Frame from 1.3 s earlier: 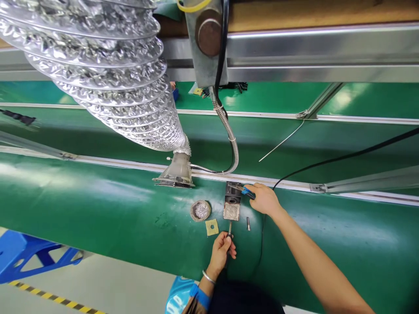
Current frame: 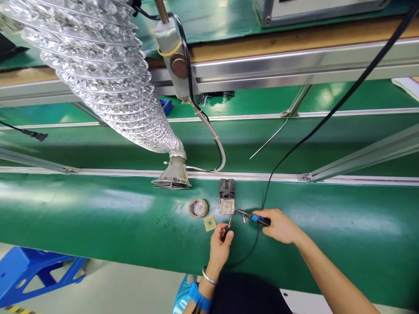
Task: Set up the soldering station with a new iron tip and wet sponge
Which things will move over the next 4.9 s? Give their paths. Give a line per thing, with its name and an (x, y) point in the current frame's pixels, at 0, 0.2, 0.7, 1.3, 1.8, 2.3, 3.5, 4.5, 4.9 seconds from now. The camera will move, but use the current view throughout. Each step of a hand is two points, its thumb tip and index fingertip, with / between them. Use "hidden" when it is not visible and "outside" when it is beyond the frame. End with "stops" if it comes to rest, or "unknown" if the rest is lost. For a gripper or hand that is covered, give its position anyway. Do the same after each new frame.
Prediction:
blue-handled pliers: (255, 218) (254, 222) (246, 192) (234, 181) (242, 191) (248, 208) (244, 193) (246, 191) (243, 190)
left hand: (232, 230)/(230, 230) (232, 230)/(234, 233) (228, 229)/(227, 229) (226, 227)/(225, 229) (224, 224)/(224, 225) (225, 222)/(226, 222) (226, 222)/(224, 225) (225, 225)/(222, 226) (225, 226)/(222, 225)
right hand: (268, 228)/(255, 224) (269, 231)/(258, 229) (254, 202)/(248, 191) (241, 185)/(237, 181) (246, 202)/(244, 201) (254, 217)/(247, 213) (250, 201)/(246, 196) (251, 199)/(250, 196) (249, 197)/(247, 191)

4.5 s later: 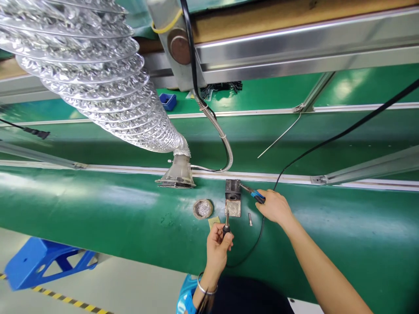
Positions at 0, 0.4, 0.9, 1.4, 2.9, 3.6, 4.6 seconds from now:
blue-handled pliers: (254, 194) (251, 192) (257, 225) (256, 219) (256, 193) (253, 209) (256, 224)
small soldering tip: hidden hidden hidden hidden hidden (229, 202) (231, 215)
right hand: (259, 202)/(257, 198) (257, 199)/(254, 193) (265, 234)/(253, 216) (266, 229)/(251, 214) (263, 201)/(257, 189) (260, 216)/(247, 205) (270, 235)/(254, 230)

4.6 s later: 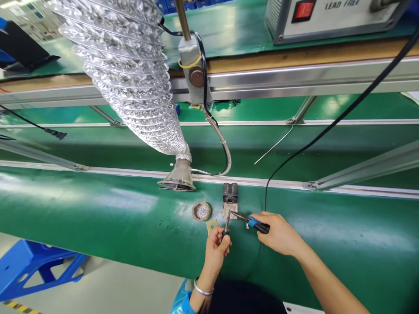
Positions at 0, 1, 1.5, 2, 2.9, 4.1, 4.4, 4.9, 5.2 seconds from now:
blue-handled pliers: (252, 222) (254, 229) (257, 228) (254, 245) (260, 248) (259, 244) (266, 242) (263, 244) (265, 249)
black soldering iron: (225, 234) (224, 240) (228, 241) (228, 243) (233, 256) (232, 240) (233, 245) (235, 244) (238, 253)
metal tip sleeve: (247, 225) (242, 224) (240, 212) (232, 232) (237, 241) (234, 229) (235, 230) (237, 231) (242, 237)
small soldering tip: (229, 215) (229, 224) (234, 224) hidden hidden hidden hidden hidden hidden
left hand: (229, 234)/(227, 236) (230, 240)/(226, 241) (235, 242)/(229, 242) (232, 243)/(231, 241) (232, 250)/(244, 255) (241, 242)/(232, 241) (231, 239)/(239, 238) (237, 242)/(238, 241) (236, 245)/(246, 251)
right hand: (264, 232)/(250, 228) (261, 239)/(259, 232) (258, 238)/(252, 228) (260, 258)/(250, 240) (273, 261)/(252, 247) (273, 262)/(258, 248) (279, 257)/(259, 239) (273, 261)/(258, 240) (279, 264)/(260, 252)

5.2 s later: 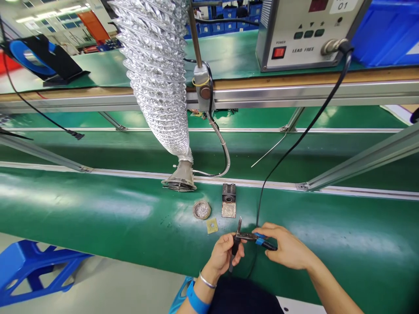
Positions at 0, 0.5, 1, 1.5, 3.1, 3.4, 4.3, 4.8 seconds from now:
blue-handled pliers: (260, 239) (262, 237) (263, 238) (258, 236) hidden (256, 233) (256, 231) (262, 236)
black soldering iron: (236, 243) (235, 240) (237, 240) (235, 240) hidden (230, 229) (234, 230) (238, 242)
metal tip sleeve: (239, 228) (238, 225) (241, 225) (237, 222) hidden (230, 217) (236, 220) (240, 223)
right hand: (272, 252)/(255, 242) (272, 251)/(256, 234) (271, 252)/(255, 235) (266, 249)/(252, 234) unknown

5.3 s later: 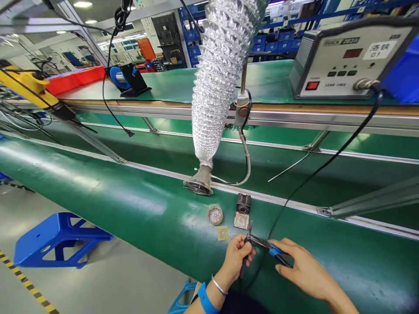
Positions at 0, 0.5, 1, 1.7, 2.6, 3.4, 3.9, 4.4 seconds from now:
black soldering iron: (247, 246) (252, 255) (248, 247) (247, 245) (248, 250) (246, 248) (247, 251) (248, 241)
left hand: (252, 242)/(250, 245) (248, 243)/(261, 257) (248, 239)/(252, 246) (250, 240)/(249, 245) (244, 238)/(256, 258) (242, 233)/(256, 252) (245, 239)/(255, 259) (250, 241)/(251, 251)
right hand: (278, 265)/(267, 244) (290, 271)/(269, 249) (281, 266)/(269, 244) (278, 264)/(267, 244) (281, 267)/(265, 248) (279, 263)/(266, 244) (282, 269)/(268, 256) (280, 266)/(275, 261)

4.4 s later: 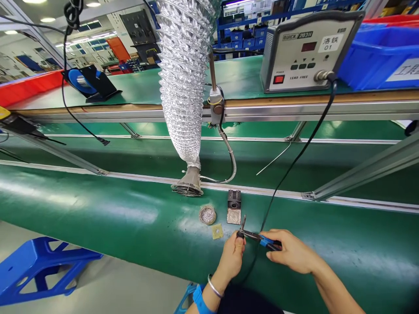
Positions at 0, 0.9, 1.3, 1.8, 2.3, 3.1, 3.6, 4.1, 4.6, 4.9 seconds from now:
blue-handled pliers: (264, 241) (267, 226) (267, 223) (261, 219) (273, 233) (260, 234) (278, 229) (297, 234) stops
black soldering iron: (240, 236) (237, 242) (239, 243) (243, 246) (237, 230) (242, 235) (237, 223) (234, 211) stops
metal tip sleeve: (243, 225) (241, 225) (243, 226) (245, 228) (237, 215) (244, 221) (236, 210) hidden hidden hidden
left hand: (241, 235)/(244, 245) (234, 232)/(244, 244) (237, 235)/(245, 245) (239, 236)/(246, 252) (236, 222)/(243, 227) (243, 228)/(247, 239) (234, 217)/(242, 221) (231, 203)/(238, 207) (220, 223)/(215, 221) (214, 220)/(200, 209)
right hand: (271, 255)/(266, 251) (263, 232)/(259, 228) (266, 230)/(261, 226) (261, 229)/(254, 222) (269, 238)/(267, 237) (263, 242)/(266, 243) (276, 233)/(277, 229) (295, 236)/(301, 231) (245, 225)/(243, 218) (219, 228)/(217, 228)

